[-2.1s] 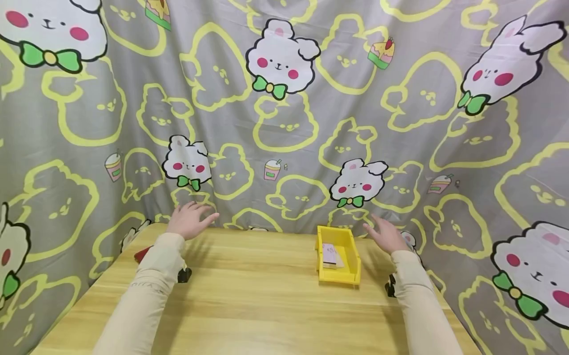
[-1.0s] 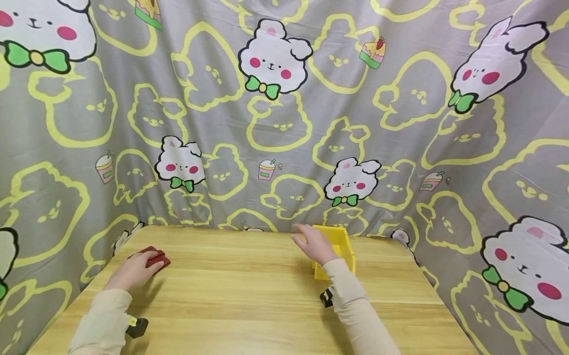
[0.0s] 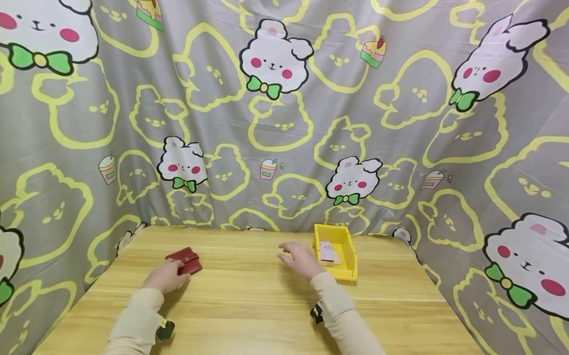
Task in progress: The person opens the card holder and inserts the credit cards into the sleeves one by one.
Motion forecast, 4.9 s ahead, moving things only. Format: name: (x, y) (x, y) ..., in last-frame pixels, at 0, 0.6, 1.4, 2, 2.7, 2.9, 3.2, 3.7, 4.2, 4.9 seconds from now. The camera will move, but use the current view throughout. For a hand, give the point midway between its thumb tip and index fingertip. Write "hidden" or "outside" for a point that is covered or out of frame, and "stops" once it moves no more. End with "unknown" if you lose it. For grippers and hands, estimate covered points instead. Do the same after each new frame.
dark red card holder: (185, 261) (222, 268) (258, 274) (273, 280) (280, 287) stops
left hand: (184, 273) (220, 281) (257, 289) (272, 295) (277, 302) stops
right hand: (278, 252) (271, 268) (271, 274) (284, 280) (291, 288) (291, 288) (284, 290) (282, 290) (289, 290) (309, 291)

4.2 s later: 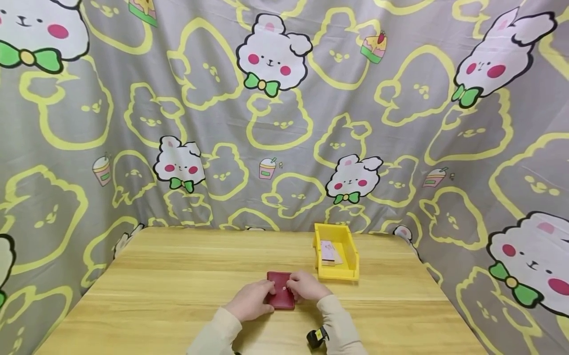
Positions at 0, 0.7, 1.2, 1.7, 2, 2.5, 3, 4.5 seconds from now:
dark red card holder: (281, 290) (281, 290) (280, 290) (281, 289) (283, 289) (283, 290) (281, 290) (268, 289)
left hand: (274, 307) (275, 305) (277, 307) (282, 303) (284, 306) (283, 307) (274, 284) (243, 297)
right hand: (289, 291) (310, 292) (311, 297) stops

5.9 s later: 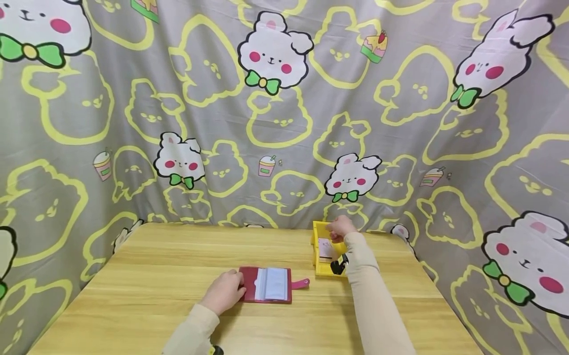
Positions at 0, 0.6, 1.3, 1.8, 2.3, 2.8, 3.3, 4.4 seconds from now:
right hand: (330, 230) (322, 246) (325, 254) unknown

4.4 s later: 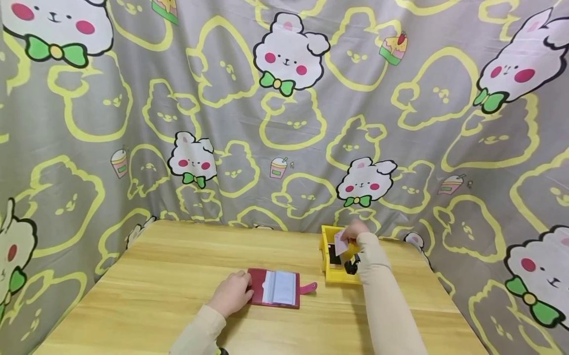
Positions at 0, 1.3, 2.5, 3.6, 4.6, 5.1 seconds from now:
pale pink credit card: (340, 243) (292, 271) (264, 276) (268, 284) (274, 285) (281, 286)
left hand: (251, 294) (268, 281) (258, 283) (259, 289) (266, 289) (273, 289)
right hand: (345, 241) (297, 270) (293, 282) (295, 294) stops

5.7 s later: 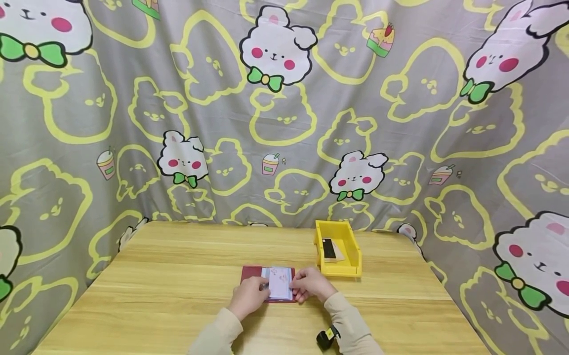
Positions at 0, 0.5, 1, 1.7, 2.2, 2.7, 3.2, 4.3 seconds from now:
pale pink credit card: (279, 283) (279, 283) (281, 282) (280, 281) (280, 281) (278, 278) (267, 280) (253, 284)
left hand: (269, 289) (268, 292) (275, 297) (275, 295) (275, 295) (279, 292) (266, 289) (245, 296)
right hand: (290, 289) (290, 288) (290, 287) (290, 287) (290, 287) (284, 286) (284, 288) (328, 222)

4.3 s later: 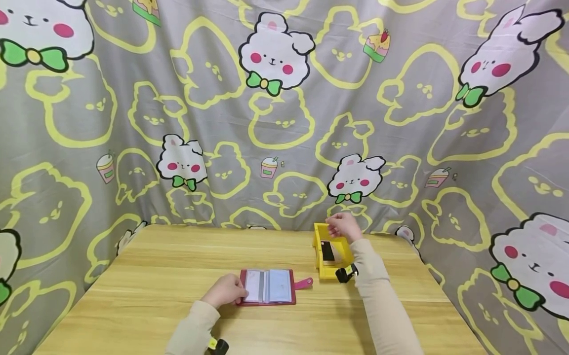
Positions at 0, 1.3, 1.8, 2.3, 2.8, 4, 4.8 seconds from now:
black credit card: (327, 250) (327, 253) (327, 248) (326, 244) (327, 243) (319, 237) (279, 275)
right hand: (326, 225) (325, 251) (327, 249) (328, 245) (331, 241) (327, 236) (285, 275)

